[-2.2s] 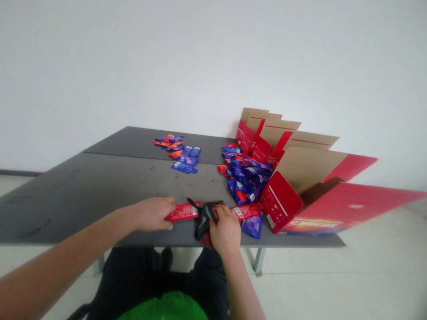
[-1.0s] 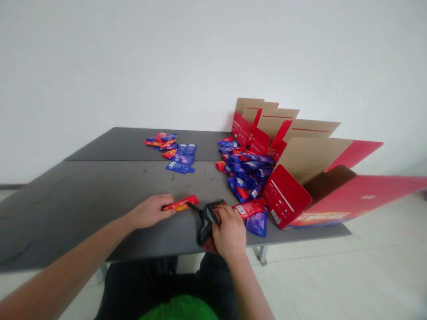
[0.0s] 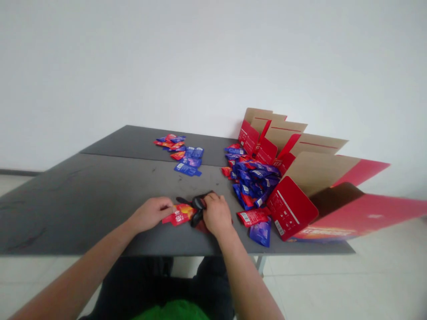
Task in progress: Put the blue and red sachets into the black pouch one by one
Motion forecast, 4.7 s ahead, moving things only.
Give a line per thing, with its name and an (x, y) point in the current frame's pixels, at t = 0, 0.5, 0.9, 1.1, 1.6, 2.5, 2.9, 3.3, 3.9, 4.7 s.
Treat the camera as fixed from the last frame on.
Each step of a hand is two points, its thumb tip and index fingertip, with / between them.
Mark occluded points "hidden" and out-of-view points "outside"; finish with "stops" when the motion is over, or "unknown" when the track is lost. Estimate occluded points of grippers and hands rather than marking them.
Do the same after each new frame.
black and maroon pouch: (202, 211) (204, 207) (199, 209) (188, 208) (177, 219) (176, 222) (178, 219) (190, 211) (187, 220) (192, 210)
red and orange sachet: (179, 214) (182, 213) (180, 215) (172, 218) (163, 221) (164, 223) (163, 222) (173, 217) (171, 222) (174, 217)
right hand: (205, 203)/(202, 205) (203, 202)/(201, 203) (199, 203)/(196, 205) (195, 202)/(192, 201) (189, 210)/(185, 208) (185, 209)/(182, 207) (188, 209)/(185, 207) (196, 205)/(193, 203) (193, 210)/(190, 210) (197, 203)/(195, 201)

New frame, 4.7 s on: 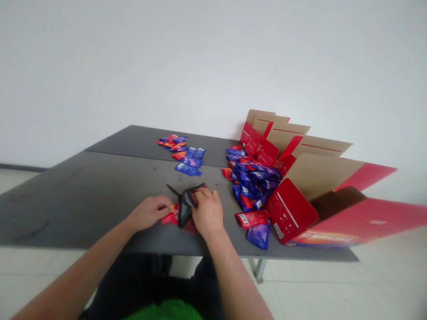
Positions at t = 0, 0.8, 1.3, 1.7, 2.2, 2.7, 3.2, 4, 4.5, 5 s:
black and maroon pouch: (190, 209) (203, 204) (205, 199) (203, 202) (190, 218) (187, 215) (186, 216) (205, 204) stops
red and orange sachet: (172, 215) (180, 211) (181, 211) (181, 211) (170, 219) (169, 219) (167, 223) (180, 213) stops
right hand: (195, 202)/(193, 200) (205, 197)/(202, 197) (208, 192)/(205, 191) (207, 194)/(204, 195) (189, 216)/(192, 205) (188, 213)/(194, 206) (188, 212)/(189, 205) (203, 197)/(203, 201) stops

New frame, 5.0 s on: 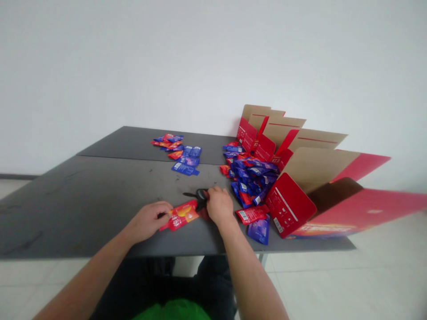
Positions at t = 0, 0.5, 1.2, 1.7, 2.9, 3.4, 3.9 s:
black and maroon pouch: (204, 201) (202, 200) (173, 222) (188, 215) (197, 226) (197, 228) (198, 229)
red and orange sachet: (182, 215) (181, 216) (162, 227) (172, 221) (232, 158) (254, 161) (254, 161)
left hand: (172, 214)/(172, 221) (172, 214)/(172, 221) (170, 217)/(173, 219) (172, 215)/(172, 219) (230, 148)/(228, 152) (240, 154)/(237, 153) (183, 160)/(178, 160)
right hand: (204, 194)/(204, 197) (201, 193)/(202, 197) (181, 211)/(180, 211) (192, 205)/(192, 208) (193, 224)/(195, 228) unknown

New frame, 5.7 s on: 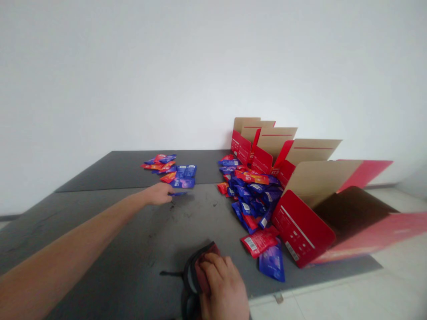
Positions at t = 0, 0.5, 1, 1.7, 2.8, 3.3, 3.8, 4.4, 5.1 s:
black and maroon pouch: (200, 277) (200, 276) (189, 278) (163, 284) (188, 269) (165, 287) (165, 291) (189, 264) (199, 253)
blue and purple sachet: hidden (170, 195) (176, 236) (204, 243) (167, 280) (203, 247) (203, 248) (168, 272) (176, 271)
right hand: (205, 276)/(199, 269) (204, 273)/(198, 268) (196, 274)/(188, 259) (171, 273)/(167, 261) (188, 258)/(192, 251) (169, 278)/(172, 270) (171, 281)/(172, 272) (191, 252)/(192, 252) (201, 238)/(203, 240)

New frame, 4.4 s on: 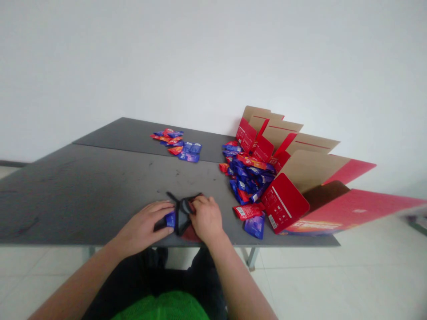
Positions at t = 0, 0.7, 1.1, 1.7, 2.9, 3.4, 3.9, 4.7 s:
black and maroon pouch: (187, 217) (198, 210) (200, 208) (193, 212) (186, 220) (191, 214) (190, 217) (195, 215)
right hand: (191, 209)/(191, 209) (201, 199)/(202, 202) (199, 198)/(200, 203) (197, 200)/(199, 202) (192, 210)/(193, 210) (193, 206)/(195, 207) (194, 208)/(195, 208) (199, 204)/(200, 208)

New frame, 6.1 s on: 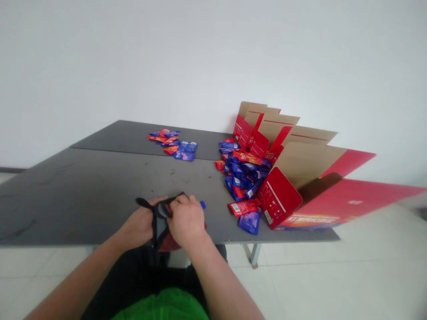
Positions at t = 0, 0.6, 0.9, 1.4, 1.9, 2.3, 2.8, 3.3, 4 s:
black and maroon pouch: (166, 223) (167, 225) (190, 211) (193, 208) (189, 210) (196, 206) (194, 204) (199, 206) (170, 216)
blue and purple sachet: (202, 205) (200, 207) (172, 216) (174, 215) (172, 215) (177, 212) (176, 211) (180, 211) (204, 203)
right hand: (172, 212)/(175, 210) (172, 210)/(172, 213) (194, 198)/(196, 201) (197, 195)/(199, 198) (193, 197)/(194, 200) (202, 196)/(203, 198) (199, 196)/(200, 197) (203, 197)/(203, 197) (177, 202)/(177, 204)

